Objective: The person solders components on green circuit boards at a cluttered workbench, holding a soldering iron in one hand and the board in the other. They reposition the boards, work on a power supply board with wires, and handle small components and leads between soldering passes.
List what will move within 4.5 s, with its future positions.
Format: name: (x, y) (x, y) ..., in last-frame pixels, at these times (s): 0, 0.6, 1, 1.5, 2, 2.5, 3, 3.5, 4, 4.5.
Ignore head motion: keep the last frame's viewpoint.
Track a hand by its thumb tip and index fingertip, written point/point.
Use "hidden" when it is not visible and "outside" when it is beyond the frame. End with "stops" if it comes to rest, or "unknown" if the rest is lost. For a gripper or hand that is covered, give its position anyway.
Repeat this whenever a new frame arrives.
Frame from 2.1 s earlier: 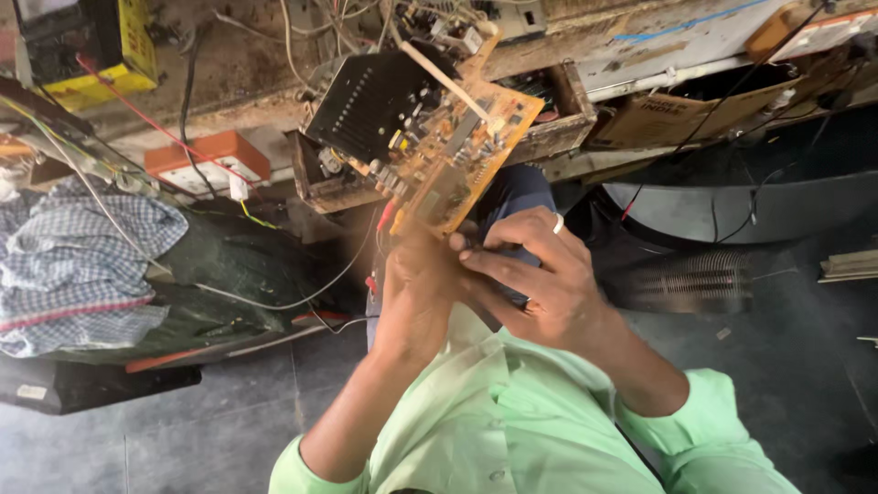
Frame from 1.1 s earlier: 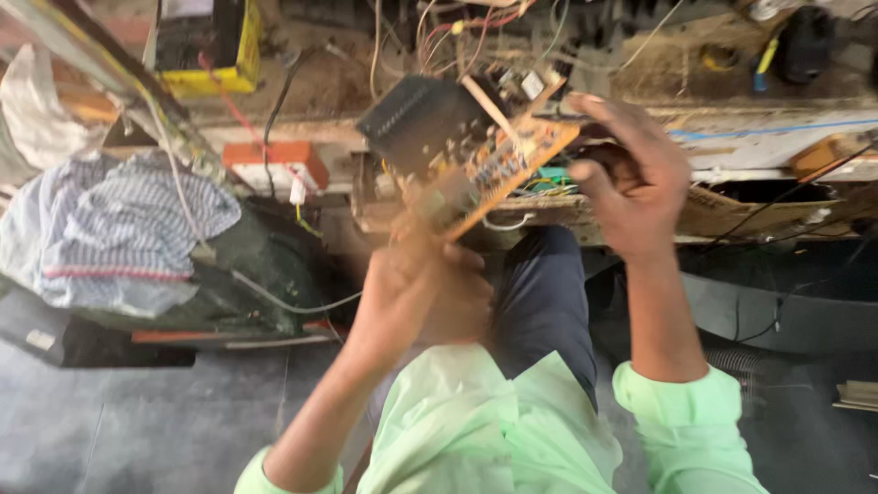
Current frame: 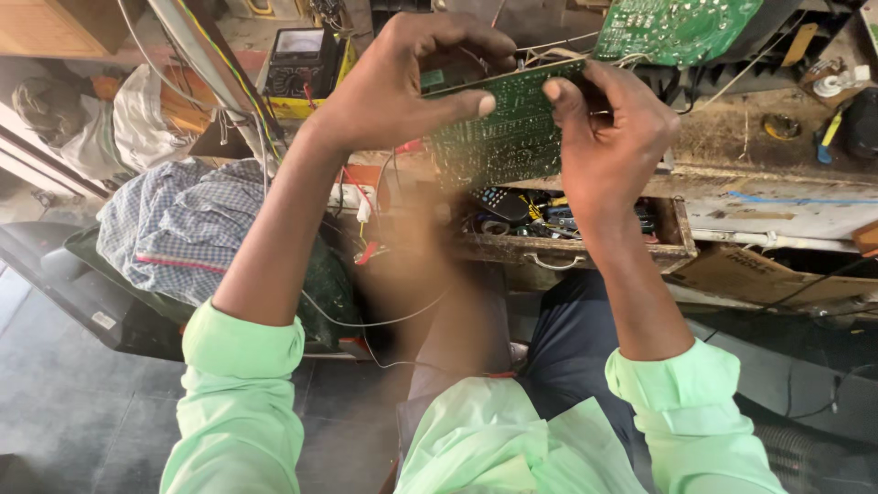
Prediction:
large green and tan circuit board: (505, 130) (500, 120) (506, 116) (479, 119) (508, 116) stops
black-handled soldering iron: hidden hidden hidden outside (816, 189) (625, 193) (603, 150) (601, 148) (599, 149) (603, 142)
left hand: (486, 104)/(500, 43) (485, 83)/(498, 37) (480, 74)/(487, 50) (476, 77)/(476, 51) (492, 74)/(491, 51) (497, 70)/(492, 49) (507, 68)/(501, 48) stops
right hand: (549, 84)/(574, 69) (547, 73)/(578, 60) (655, 125)/(659, 116) outside outside (672, 222)/(663, 201) (643, 193)/(637, 167) (642, 190)/(634, 165) (642, 192)/(633, 168) (647, 187)/(639, 162)

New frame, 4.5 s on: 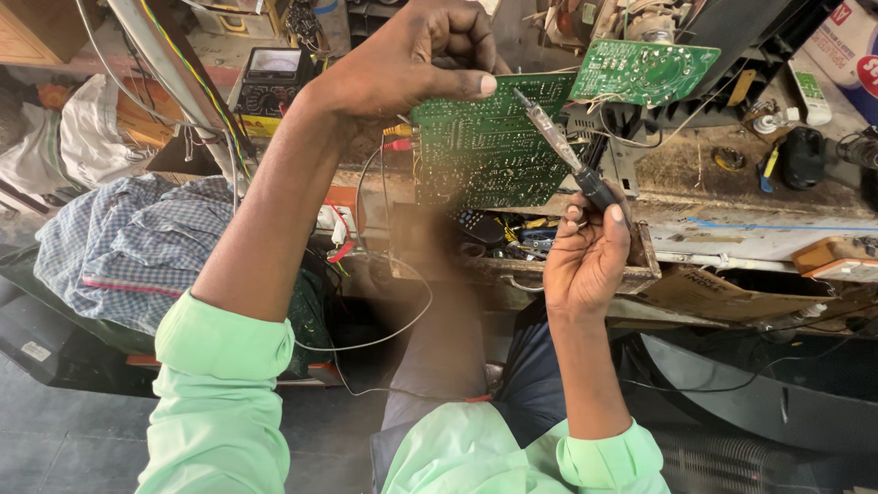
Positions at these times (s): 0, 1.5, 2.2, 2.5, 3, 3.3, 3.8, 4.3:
right hand: (617, 210)/(609, 187) (602, 213)/(588, 190) stops

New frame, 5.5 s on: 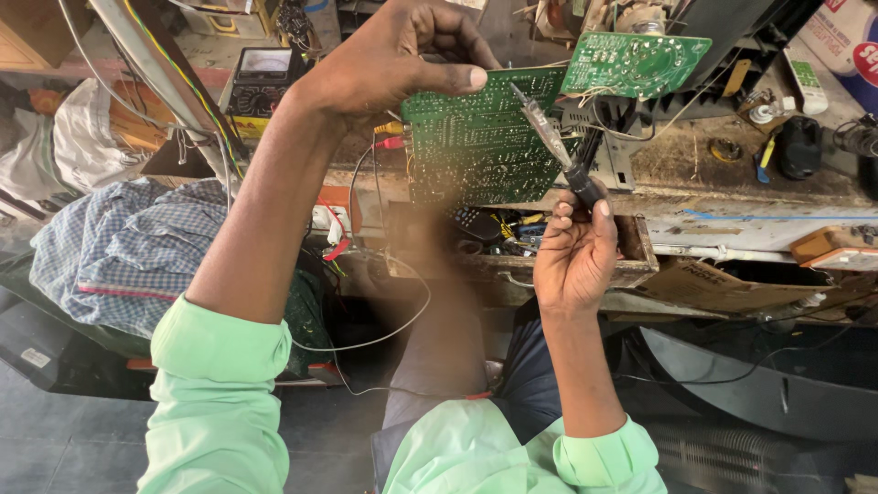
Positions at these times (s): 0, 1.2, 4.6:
large green and tan circuit board: (481, 136) (480, 135) (429, 150)
left hand: (481, 86)/(487, 69) (480, 88)/(488, 68) (441, 116)/(400, 81)
right hand: (604, 204)/(592, 181) (612, 214)/(600, 193) outside

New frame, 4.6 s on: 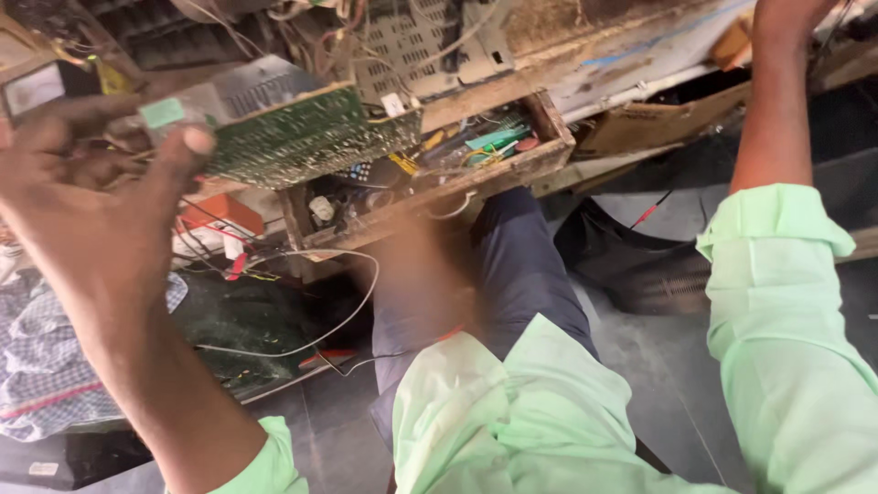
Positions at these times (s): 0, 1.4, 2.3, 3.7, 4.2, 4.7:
large green and tan circuit board: (281, 130) (427, 159) hidden (418, 164) stops
black power plug with red-taped cord: hidden hidden (477, 315) (203, 267) (196, 262) (188, 257)
left hand: (205, 130)/(142, 105) (483, 303)/(469, 282) (473, 324)/(468, 316) (204, 265)/(211, 273) unknown
right hand: outside (547, 157)/(504, 129) unknown

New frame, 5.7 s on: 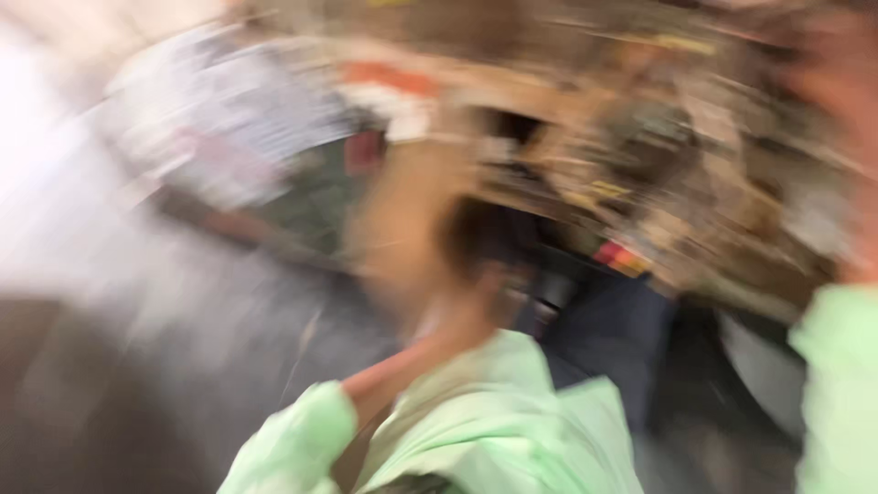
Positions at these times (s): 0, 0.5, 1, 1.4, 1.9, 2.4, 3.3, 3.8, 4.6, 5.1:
left hand: (510, 297)/(510, 281) (505, 309)/(505, 286) (237, 298)/(226, 293) (373, 252)/(369, 195) (412, 175)/(391, 140) (381, 300)/(375, 281) (483, 341)/(479, 302) stops

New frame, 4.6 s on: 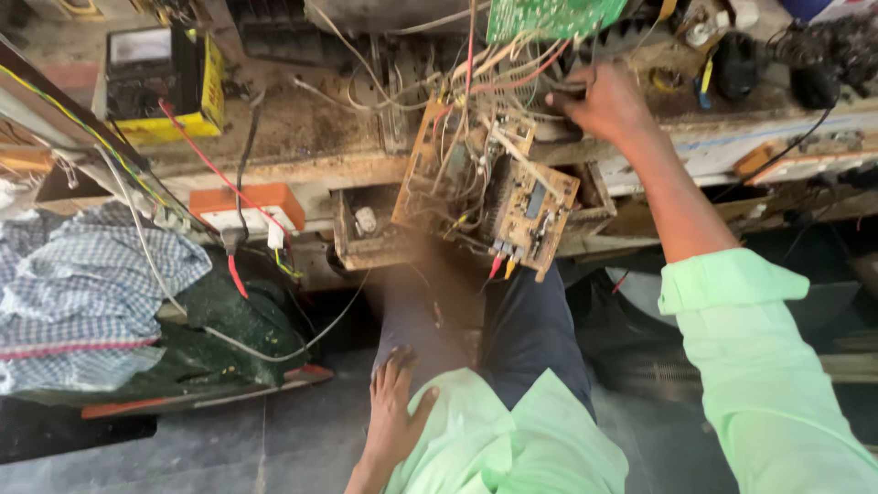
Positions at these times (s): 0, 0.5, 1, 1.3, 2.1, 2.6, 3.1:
left hand: (435, 389)/(416, 355) (434, 387)/(414, 353) (436, 375)/(409, 337) (442, 359)/(418, 321) stops
right hand: (558, 102)/(570, 88) (586, 97)/(599, 78) (623, 261)/(617, 258) (539, 329)/(550, 302) (535, 323)/(546, 295) stops

